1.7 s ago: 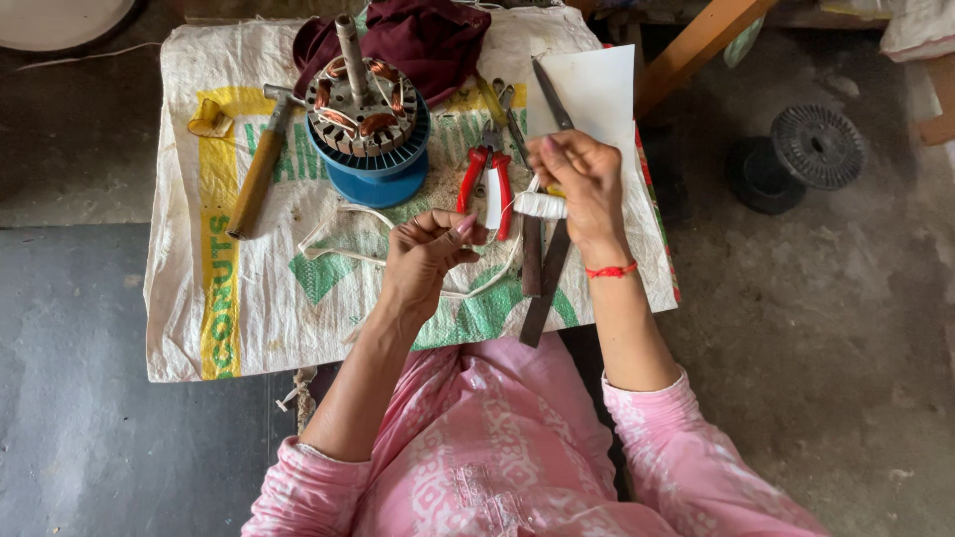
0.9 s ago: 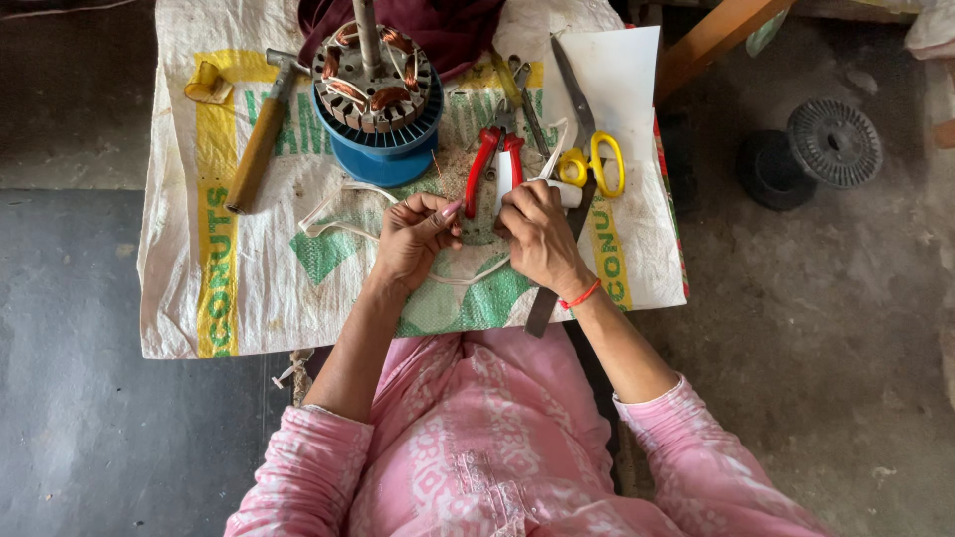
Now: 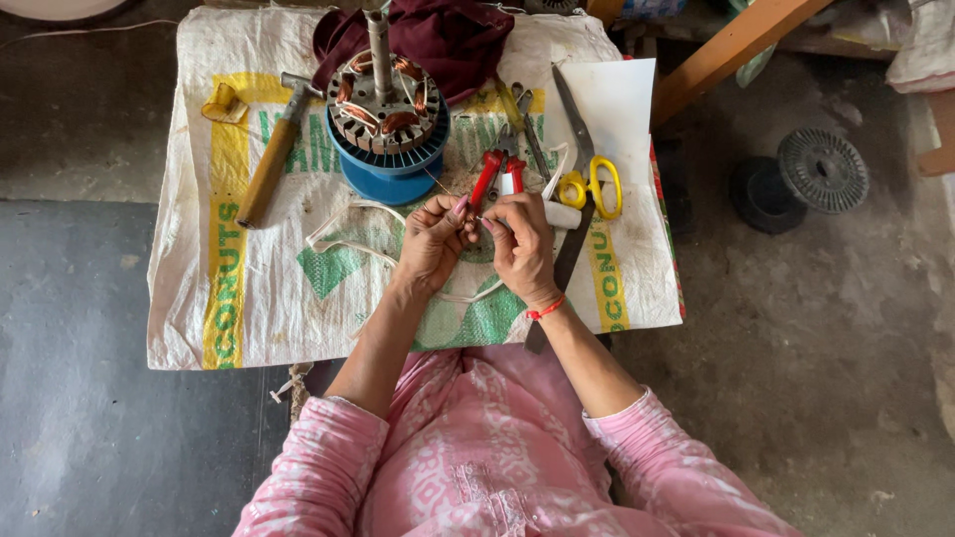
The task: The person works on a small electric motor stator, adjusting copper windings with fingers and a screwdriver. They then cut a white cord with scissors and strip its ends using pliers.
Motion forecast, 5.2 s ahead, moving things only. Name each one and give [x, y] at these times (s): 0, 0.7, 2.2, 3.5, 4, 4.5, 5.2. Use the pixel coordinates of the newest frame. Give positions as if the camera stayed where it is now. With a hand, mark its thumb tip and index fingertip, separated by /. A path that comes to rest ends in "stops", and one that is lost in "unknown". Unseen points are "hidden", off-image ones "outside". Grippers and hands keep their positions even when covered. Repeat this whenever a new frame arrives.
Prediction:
length of thin white thread: [476, 218] [476, 217] [473, 225] [495, 230] [485, 212] stops
left hand: [457, 205]/[463, 206] [457, 204]/[459, 204] [470, 208]/[468, 207] [441, 197]/[447, 198] [464, 214]/[458, 197] [479, 219]/[474, 201] [476, 219]/[471, 210]
right hand: [488, 215]/[491, 215] [488, 216]/[492, 216] [481, 228]/[485, 213] [520, 228]/[525, 231] [489, 206]/[495, 212] [493, 205]/[501, 205] [489, 208]/[492, 208]

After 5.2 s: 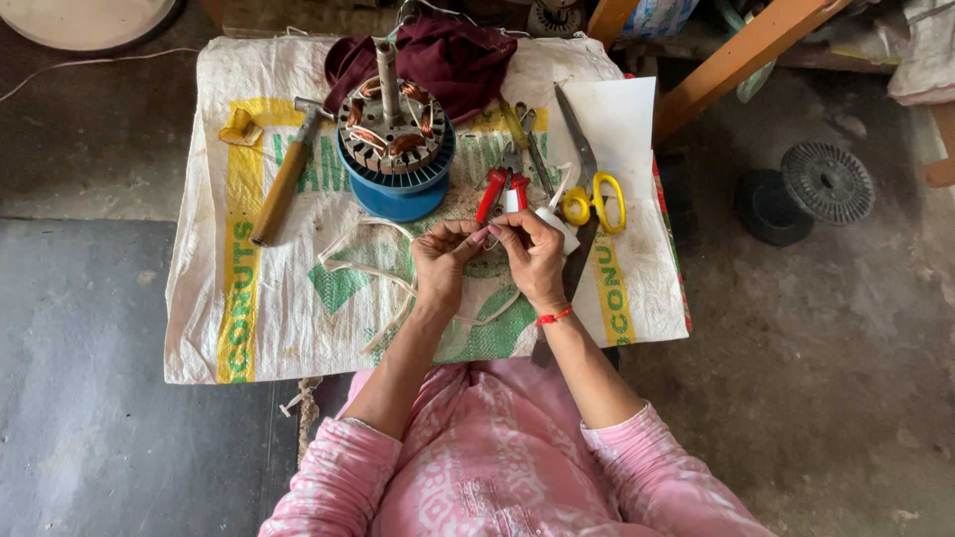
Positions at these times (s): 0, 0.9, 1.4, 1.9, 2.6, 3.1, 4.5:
left hand: [481, 236]/[476, 228] [475, 232]/[472, 225] [468, 235]/[444, 227] [483, 253]/[484, 243] [483, 250]/[483, 240] [480, 255]/[483, 239] [445, 246]/[450, 231]

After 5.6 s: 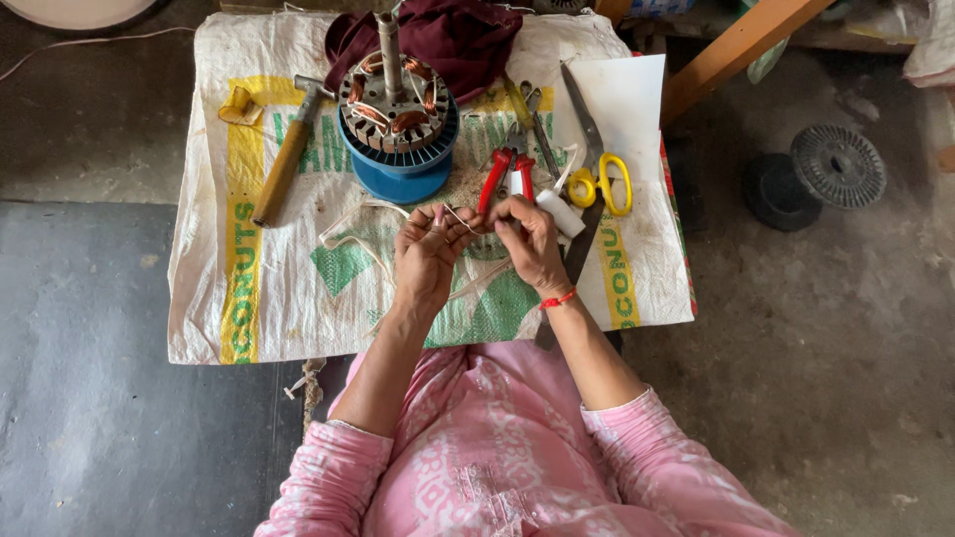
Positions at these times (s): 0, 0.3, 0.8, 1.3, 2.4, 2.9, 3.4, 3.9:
length of thin white thread: [464, 221] [475, 212] [478, 212] [471, 215] [488, 207] [491, 203] [493, 203] [469, 209]
left hand: [442, 215]/[447, 207] [453, 212]/[461, 208] [460, 216]/[466, 209] [447, 211]/[449, 204] [492, 220]/[492, 219] [485, 223]/[483, 222] [481, 229]/[485, 224] [464, 206]/[468, 213]
right hand: [496, 222]/[489, 222] [504, 204]/[492, 209] [513, 195]/[527, 165] [490, 180]/[495, 176] [481, 195]/[487, 190] [490, 191]/[502, 193] [492, 189]/[504, 194] [469, 231]/[473, 207]

